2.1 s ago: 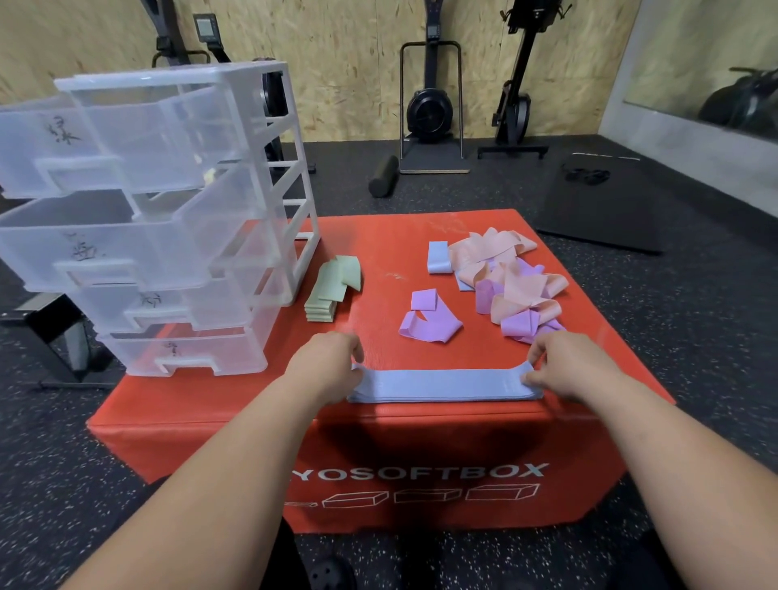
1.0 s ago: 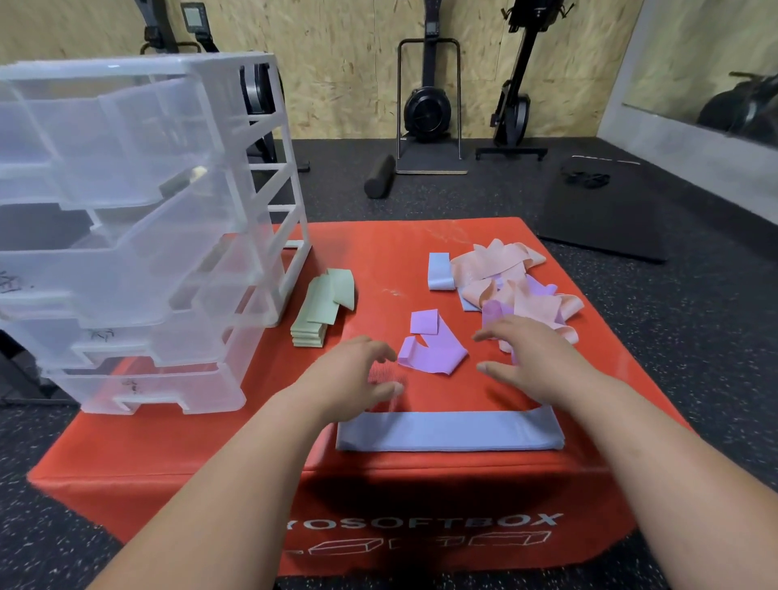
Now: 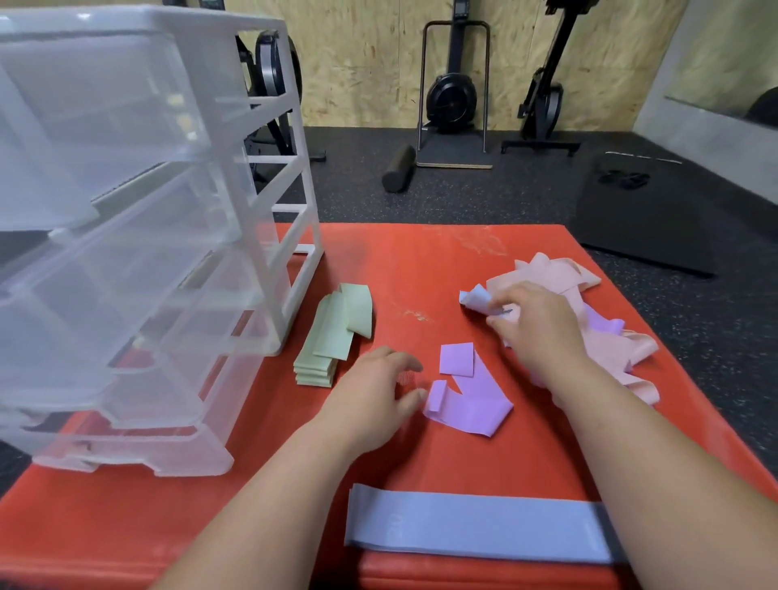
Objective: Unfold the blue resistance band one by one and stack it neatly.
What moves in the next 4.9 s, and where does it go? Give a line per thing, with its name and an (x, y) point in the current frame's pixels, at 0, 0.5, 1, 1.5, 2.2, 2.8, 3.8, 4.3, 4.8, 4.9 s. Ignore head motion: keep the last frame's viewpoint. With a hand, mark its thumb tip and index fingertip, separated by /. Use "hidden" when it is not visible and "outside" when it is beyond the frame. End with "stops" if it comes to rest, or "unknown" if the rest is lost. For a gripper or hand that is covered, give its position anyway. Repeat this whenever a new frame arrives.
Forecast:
blue resistance band: (479, 299) (493, 327) (457, 393) (487, 396) (481, 410) (478, 417) (499, 515) (495, 523) stops
left hand: (423, 389)/(421, 365) (471, 365)/(457, 308) (489, 379)/(467, 350) (475, 403)/(469, 360) (392, 399)/(391, 368) (375, 394)/(372, 369) (369, 486)/(370, 464) (382, 494)/(381, 455) (378, 561)/(398, 481) (377, 562)/(397, 484)
right hand: (495, 320)/(491, 306) (530, 307)/(525, 289) (501, 398)/(493, 356) (503, 377)/(498, 359) (599, 410)/(569, 365) (590, 436)/(595, 406) (662, 535)/(642, 495) (640, 530)/(623, 481) (630, 581)/(589, 497) (629, 582)/(589, 500)

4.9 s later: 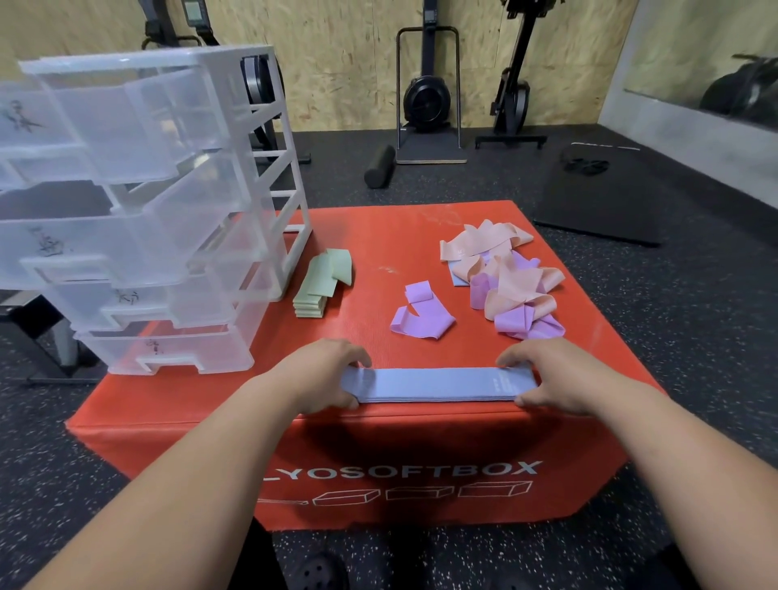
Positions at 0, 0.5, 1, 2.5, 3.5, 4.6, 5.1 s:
blue resistance band: (457, 276) (457, 276) (457, 276) (476, 231) (474, 262) (436, 376) (435, 382)
left hand: (357, 406)/(369, 363) (387, 375)/(387, 335) (413, 327)/(410, 296) (415, 269)/(416, 253) (428, 305)/(423, 296) (337, 351)/(351, 342) (340, 352)/(356, 343)
right hand: (519, 405)/(498, 364) (491, 362)/(488, 328) (448, 307)/(451, 285) (505, 217)/(491, 214) (518, 238)/(512, 237) (530, 367)/(530, 353) (527, 381)/(521, 363)

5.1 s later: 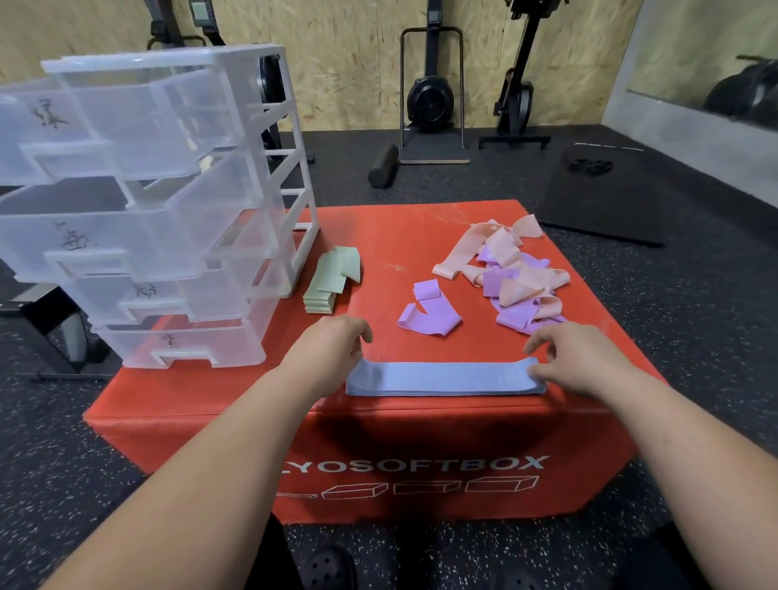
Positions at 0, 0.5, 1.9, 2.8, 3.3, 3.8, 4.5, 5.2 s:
stack of blue resistance bands: (445, 382) (449, 381) (455, 378) (456, 378) (453, 376) (424, 373) (365, 367) (355, 373)
left hand: (351, 347)/(367, 338) (370, 395)/(379, 351) (435, 387)/(439, 362) (439, 387)/(442, 371) (457, 337)/(462, 338) (433, 344)/(423, 329) (336, 350)/(331, 340) (307, 368)/(311, 345)
right hand: (535, 376)/(529, 358) (531, 402)/(510, 364) (525, 376)/(535, 371) (526, 382)/(528, 361) (502, 341)/(501, 317) (439, 360)/(439, 309) (391, 381)/(381, 336) (378, 384)/(366, 345)

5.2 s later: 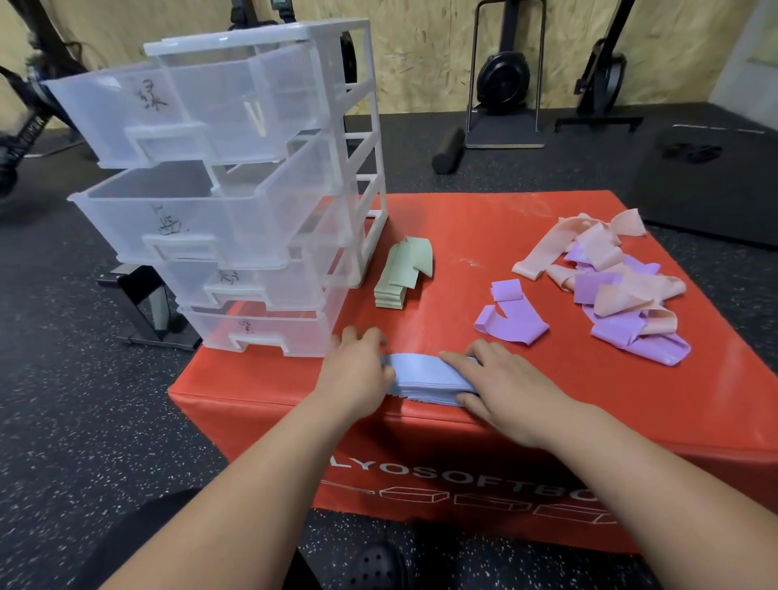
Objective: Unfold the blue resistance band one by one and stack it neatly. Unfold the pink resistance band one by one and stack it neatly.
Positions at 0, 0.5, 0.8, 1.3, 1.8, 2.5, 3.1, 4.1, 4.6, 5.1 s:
stack of blue resistance bands: (427, 377) (438, 379) (435, 379) (420, 330) (435, 291) (443, 281) (446, 281) (453, 293) stops
purple resistance band: (512, 316) (512, 316) (512, 316) (512, 316) (512, 316) (512, 316) (512, 316) (526, 365) (542, 353) (536, 338)
left hand: (378, 367)/(382, 342) (422, 393)/(415, 359) (416, 396)/(413, 360) (438, 342)/(430, 323) (436, 299)/(422, 285) (446, 313)/(428, 296) (446, 319)/(427, 290) (506, 382)/(492, 356) (530, 323)/(533, 310) (514, 301)/(518, 303)
right hand: (456, 394)/(443, 350) (460, 372)/(482, 359) (451, 378)/(477, 355) (446, 327)/(436, 273) (449, 282)/(452, 256) (453, 283)/(452, 266) (467, 270)/(463, 259) (537, 391)/(542, 376) (538, 371)/(538, 327) (549, 363)/(556, 361)

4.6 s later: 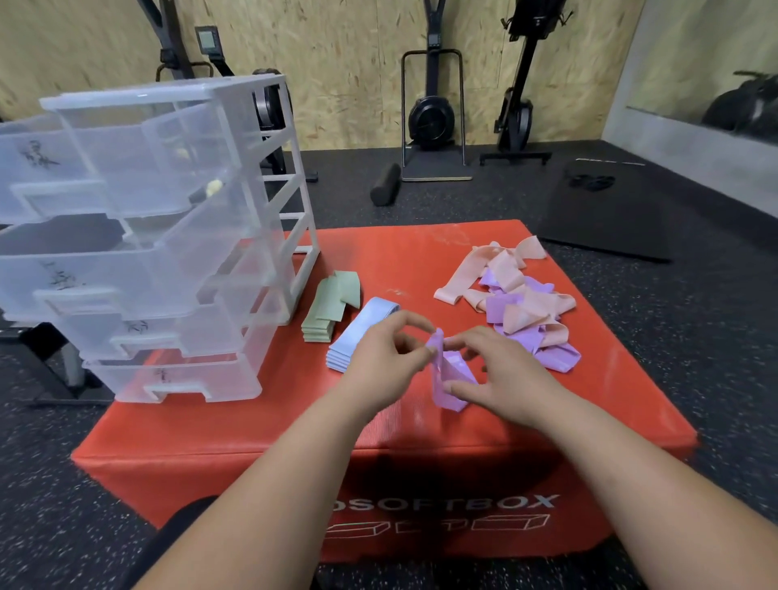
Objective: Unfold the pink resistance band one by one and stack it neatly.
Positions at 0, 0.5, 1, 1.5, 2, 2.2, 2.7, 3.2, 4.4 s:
purple resistance band: (449, 373) (443, 361) (461, 361) (484, 385) (483, 382) (481, 361) (469, 336) stops
pink resistance band: (536, 314) (536, 314) (536, 314) (536, 314) (536, 314) (536, 314) (527, 313) (504, 293) (461, 347)
left hand: (434, 348)/(435, 336) (417, 329)/(420, 330) (361, 331)/(362, 333) (390, 375)/(382, 380) (391, 364)/(390, 365) (396, 342)/(398, 342) (431, 313)/(431, 303) (490, 291)/(488, 269) (449, 304)/(443, 281)
right hand: (445, 390)/(444, 350) (455, 383)/(460, 380) (532, 378)/(530, 372) (554, 383)/(576, 394) (549, 385)/(572, 390) (545, 369)/(569, 369) (529, 322)/(533, 319) (513, 277)/(507, 272) (480, 306)/(471, 283)

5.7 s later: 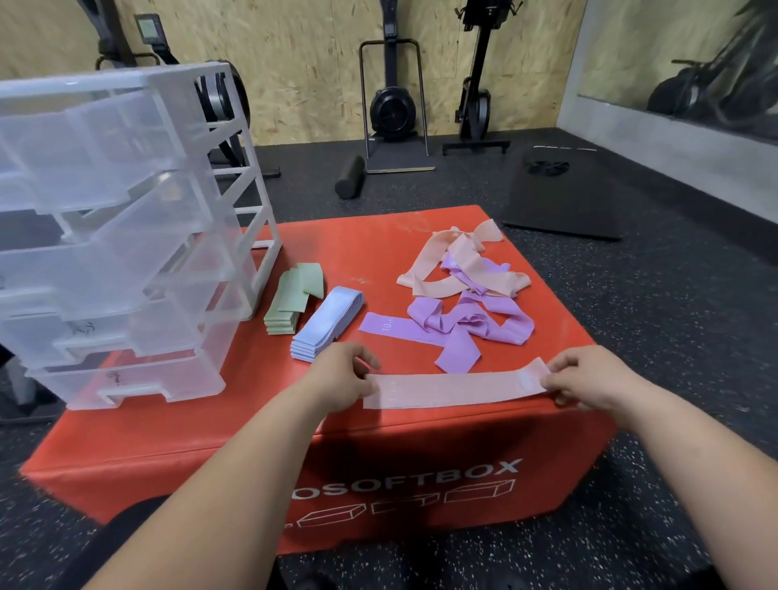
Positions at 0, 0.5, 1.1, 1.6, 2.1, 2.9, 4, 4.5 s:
purple resistance band: (401, 328) (401, 328) (425, 324) (446, 323) stops
pink resistance band: (484, 270) (484, 270) (484, 270) (484, 270) (477, 264) (485, 267) (401, 300) (419, 282)
purple resistance band: (472, 270) (472, 270) (472, 270) (472, 270) (472, 270) (472, 270) (476, 298) (536, 257)
bunch of purple resistance bands: (474, 325) (474, 325) (464, 323) (487, 309) (494, 320) stops
left hand: (366, 388)/(376, 374) (366, 388)/(376, 357) (406, 335)/(407, 313) (412, 335)/(406, 312) (414, 325)/(410, 307) (416, 307)/(419, 296) (363, 288)/(368, 288) (339, 276)/(343, 275)
right hand: (547, 389)/(548, 384) (549, 400)/(553, 373) (467, 359)/(456, 328) (518, 317)/(507, 308) (504, 281)/(498, 281) (494, 256)/(492, 253) (498, 298)/(491, 298) (572, 262)/(565, 256)

